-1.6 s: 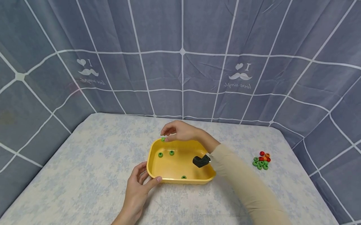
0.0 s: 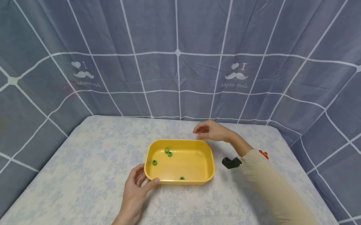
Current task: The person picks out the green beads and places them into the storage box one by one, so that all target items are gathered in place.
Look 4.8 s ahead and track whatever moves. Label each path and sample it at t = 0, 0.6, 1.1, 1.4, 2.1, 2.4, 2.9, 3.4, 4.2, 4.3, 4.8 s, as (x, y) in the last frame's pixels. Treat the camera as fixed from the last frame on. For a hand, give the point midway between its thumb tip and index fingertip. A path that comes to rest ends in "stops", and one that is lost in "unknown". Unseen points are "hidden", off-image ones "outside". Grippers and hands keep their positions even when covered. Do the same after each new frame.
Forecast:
green bead: (254, 159) (254, 159) (254, 159) (254, 159) (254, 159) (254, 159) (254, 158) (253, 146) (241, 143) (240, 143) (230, 142)
right hand: (193, 136) (209, 136) (224, 138) (232, 140) (251, 149) (252, 156) (251, 158) (250, 147) (239, 144) (237, 144) (227, 142)

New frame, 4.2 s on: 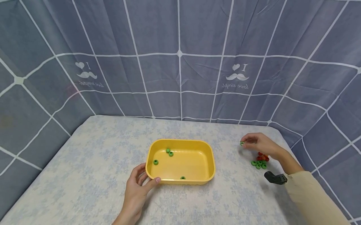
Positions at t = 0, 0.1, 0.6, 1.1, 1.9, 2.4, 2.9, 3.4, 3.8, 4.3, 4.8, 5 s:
green bead: (242, 143) (240, 143) (231, 142) (217, 139) (194, 138) (176, 139) (155, 164) stops
right hand: (240, 145) (238, 144) (228, 143) (215, 142) (193, 141) (176, 142) (167, 140) (181, 140) (195, 140) (210, 140) (225, 142) (231, 143)

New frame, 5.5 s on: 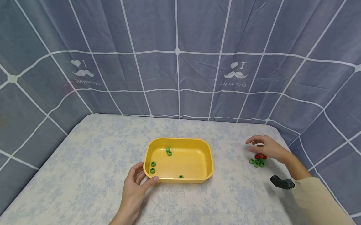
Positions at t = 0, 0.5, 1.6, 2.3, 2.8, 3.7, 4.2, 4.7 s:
green bead: (252, 161) (252, 161) (254, 151) (247, 145) (238, 145) (215, 142) (205, 141) (191, 141)
right hand: (246, 146) (249, 159) (250, 152) (245, 147) (236, 146) (213, 144) (203, 143) (189, 144)

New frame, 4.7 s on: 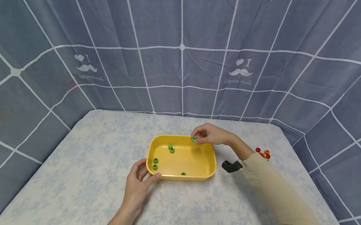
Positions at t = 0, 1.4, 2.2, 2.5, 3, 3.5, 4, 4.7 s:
green bead: (194, 139) (176, 147) stops
right hand: (192, 142) (186, 143) (210, 141) (221, 143) (247, 147) (263, 158) (267, 165) (262, 165)

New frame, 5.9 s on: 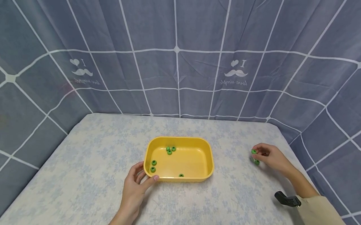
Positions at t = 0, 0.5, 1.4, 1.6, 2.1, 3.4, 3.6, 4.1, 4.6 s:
green bead: (254, 152) (245, 147) (221, 138) (217, 138) (204, 137) (179, 149) stops
right hand: (250, 154) (242, 148) (218, 141) (214, 141) (202, 140) (189, 139) (194, 139) (206, 138) (225, 140)

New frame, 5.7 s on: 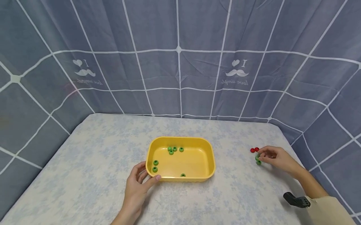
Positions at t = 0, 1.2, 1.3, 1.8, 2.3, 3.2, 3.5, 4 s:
green bead: (259, 162) (259, 159) (258, 159) (253, 155) (246, 148) (227, 141) (221, 139) (209, 138)
right hand: (256, 156) (255, 161) (255, 160) (250, 156) (243, 150) (225, 142) (218, 141) (206, 140)

